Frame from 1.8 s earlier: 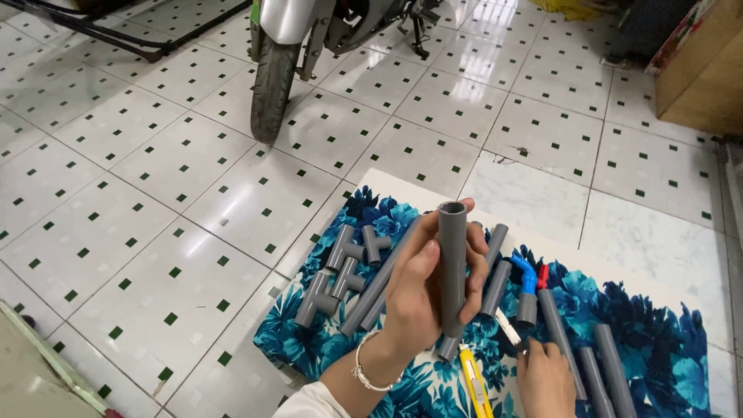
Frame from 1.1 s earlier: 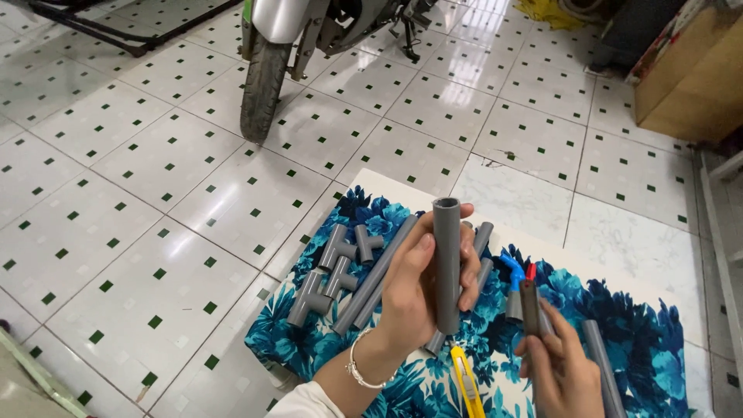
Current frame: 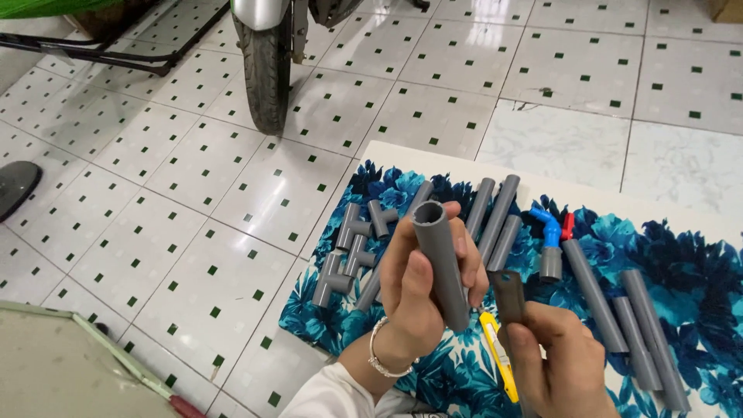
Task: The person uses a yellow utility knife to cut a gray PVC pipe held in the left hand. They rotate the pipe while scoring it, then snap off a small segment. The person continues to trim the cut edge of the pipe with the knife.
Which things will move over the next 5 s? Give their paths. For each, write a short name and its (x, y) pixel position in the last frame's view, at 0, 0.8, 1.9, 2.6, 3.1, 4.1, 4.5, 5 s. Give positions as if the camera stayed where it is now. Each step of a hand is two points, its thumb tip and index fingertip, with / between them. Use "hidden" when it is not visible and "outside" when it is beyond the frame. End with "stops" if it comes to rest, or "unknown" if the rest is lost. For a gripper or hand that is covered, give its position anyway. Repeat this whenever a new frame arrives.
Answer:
gray PVC pipe: (441, 266) (448, 276) (455, 274) (450, 273) (445, 269) (431, 269) stops
flat metal blade with a hole: (509, 304) (493, 322) (491, 323) (489, 320) (494, 319) (499, 324) (498, 325) (505, 327)
left hand: (420, 256)/(453, 213) (422, 265)/(465, 229) (429, 267)/(473, 234) (424, 263)/(468, 231) (421, 262)/(470, 226) (406, 261)/(457, 224) (402, 258)/(458, 221) (405, 261)/(454, 229)
right hand: (516, 325)/(515, 309) (501, 339)/(507, 359) (495, 338)/(503, 330) (491, 335)/(503, 330) (493, 332)/(505, 330) (494, 333)/(509, 366) (496, 336)/(511, 369) (500, 336)/(518, 377)

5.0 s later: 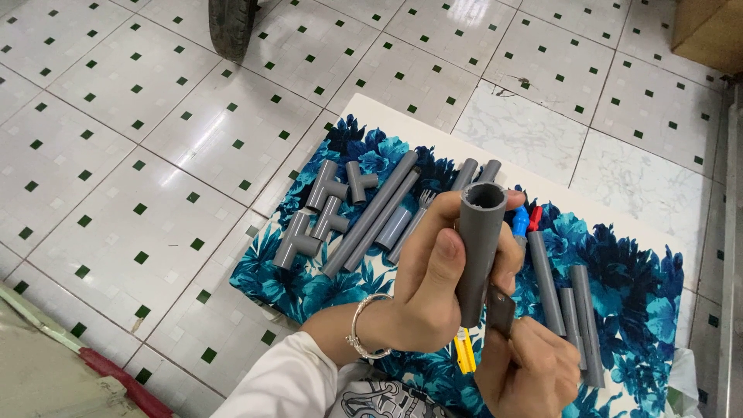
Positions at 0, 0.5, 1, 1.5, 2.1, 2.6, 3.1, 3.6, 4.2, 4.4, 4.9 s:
gray PVC pipe: (477, 255) (479, 256) (480, 261) (483, 259) (495, 268) (500, 270) (499, 270) (497, 269) (493, 269) (492, 267) (487, 264)
left hand: (453, 241)/(505, 211) (455, 244)/(510, 210) (457, 250)/(512, 215) (459, 250)/(516, 214) (474, 263)/(529, 229) (477, 265)/(534, 231) (477, 265)/(531, 230) (475, 264)/(533, 230) (473, 264)/(525, 233) (470, 263)/(527, 232) (461, 254)/(517, 223)
right hand: (494, 322)/(506, 363) (491, 324)/(499, 347) (491, 323)/(501, 355) (490, 323)/(500, 355) (501, 322)/(517, 373) (499, 321)/(505, 360) (499, 325)/(508, 363) (496, 330)/(509, 354) (498, 325)/(505, 350) (492, 323)/(505, 362) (495, 326)/(508, 363)

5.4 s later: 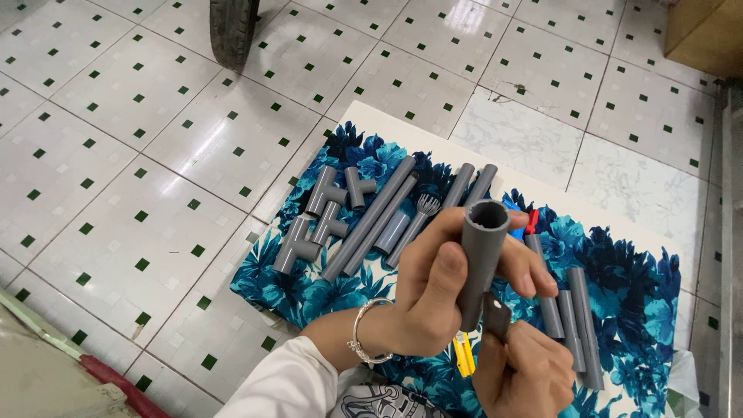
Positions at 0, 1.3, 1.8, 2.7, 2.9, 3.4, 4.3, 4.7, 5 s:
gray PVC pipe: (478, 265) (493, 270) (494, 269) (491, 266) (490, 265) (483, 264) (480, 255) stops
flat metal blade with a hole: (496, 319) (510, 317) (509, 314) (504, 313) (506, 314) (501, 316) (497, 303) stops
left hand: (455, 252)/(513, 225) (474, 252)/(539, 226) (475, 247)/(542, 224) (471, 250)/(534, 221) (473, 252)/(532, 220) (464, 248)/(530, 217) (461, 235)/(518, 200) stops
right hand: (491, 327)/(498, 366) (499, 334)/(541, 308) (499, 330)/(540, 307) (494, 325)/(536, 307) (498, 325)/(538, 307) (494, 329)/(530, 309) (486, 327)/(519, 299) (485, 325)/(523, 302) (482, 326)/(524, 303)

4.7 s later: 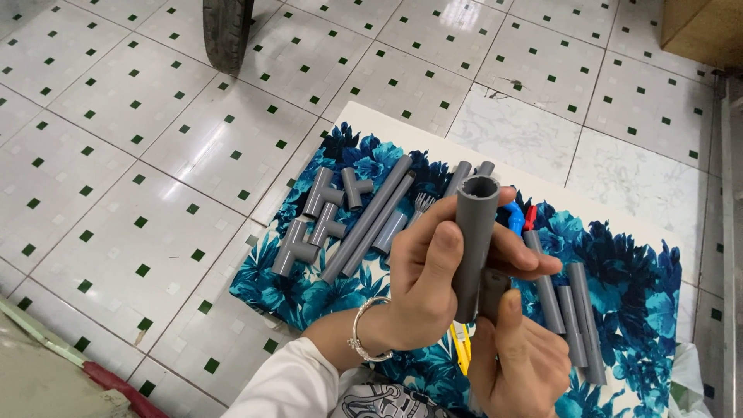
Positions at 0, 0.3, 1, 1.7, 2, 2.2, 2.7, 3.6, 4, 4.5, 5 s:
gray PVC pipe: (472, 248) (470, 249) (465, 253) (469, 260) (474, 262) (471, 261) (470, 264) (470, 263) (465, 262) (465, 262) (459, 261)
flat metal blade with a hole: (493, 297) (494, 299) (522, 314) (496, 311) (500, 311) (496, 313) (496, 315) (497, 315) (494, 312) (493, 317) (488, 316)
left hand: (452, 228)/(509, 193) (450, 232)/(510, 195) (439, 231)/(503, 196) (445, 249)/(493, 210) (452, 255)/(491, 216) (448, 250)/(498, 219) (446, 253)/(506, 220) (450, 254)/(507, 224) (440, 252)/(500, 219) (440, 251)/(498, 216) (434, 251)/(492, 213)
right hand: (481, 318)/(516, 293) (477, 319)/(517, 295) (508, 335)/(563, 306) (488, 327)/(527, 300) (490, 324)/(533, 300) (486, 327)/(524, 298) (486, 329)/(525, 300) (486, 326)/(525, 301) (486, 323)/(521, 297) (482, 327)/(521, 305) (481, 327)/(513, 300)

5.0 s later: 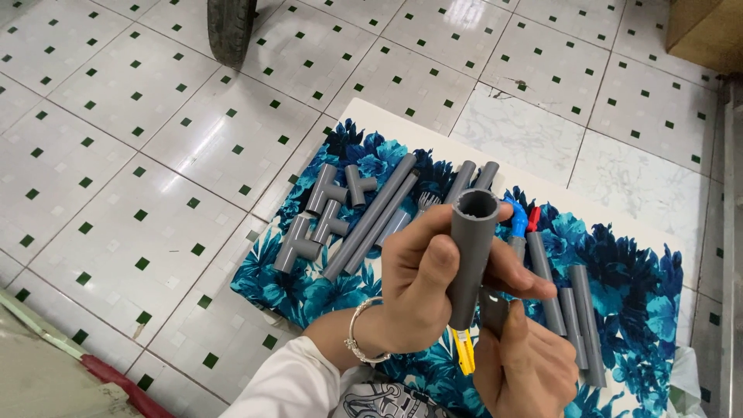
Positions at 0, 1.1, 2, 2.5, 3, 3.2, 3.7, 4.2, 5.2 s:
gray PVC pipe: (469, 259) (462, 257) (468, 258) (469, 260) (473, 262) (475, 265) (466, 256) (470, 259) (492, 271)
flat metal blade with a hole: (492, 315) (487, 318) (490, 317) (491, 318) (494, 318) (496, 316) (487, 315) (529, 341) (519, 320)
left hand: (445, 248)/(503, 211) (439, 243)/(498, 207) (445, 248)/(501, 209) (446, 251)/(504, 210) (450, 250)/(512, 214) (451, 256)/(514, 217) (441, 241)/(502, 207) (446, 223)/(512, 198) (469, 256)/(516, 219)
right hand: (485, 325)/(519, 299) (481, 331)/(514, 303) (480, 327)/(518, 303) (482, 327)/(517, 305) (484, 326)/(522, 304) (484, 326)/(525, 302) (478, 327)/(512, 299) (497, 367)/(552, 292) (513, 335)/(549, 289)

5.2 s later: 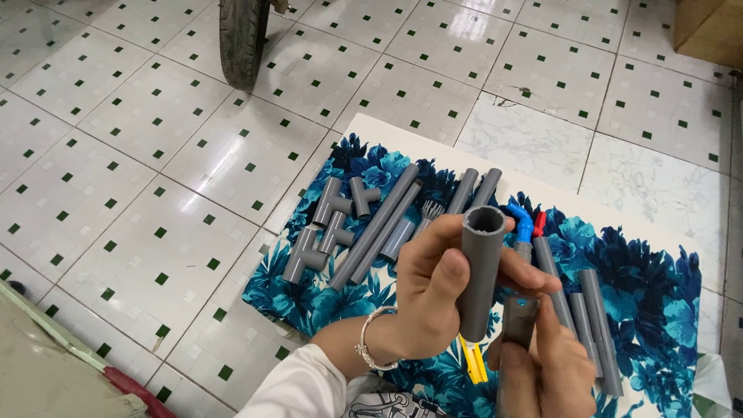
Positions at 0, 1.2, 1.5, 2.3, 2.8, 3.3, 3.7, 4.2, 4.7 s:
flat metal blade with a hole: (518, 324) (507, 316) (505, 318) (501, 318) (502, 318) (511, 325) (506, 323) (500, 318) (500, 317)
left hand: (455, 259)/(501, 223) (460, 266)/(495, 231) (458, 265)/(500, 229) (453, 258)/(502, 227) (456, 253)/(507, 224) (458, 254)/(517, 229) (460, 256)/(518, 232) (454, 251)/(511, 221) (451, 258)/(503, 225)
right hand: (513, 339)/(546, 292) (498, 331)/(533, 298) (495, 331)/(532, 301) (489, 333)/(528, 303) (494, 333)/(529, 301) (500, 341)/(543, 310) (498, 341)/(532, 308) (492, 337)/(526, 302) (493, 337)/(531, 303)

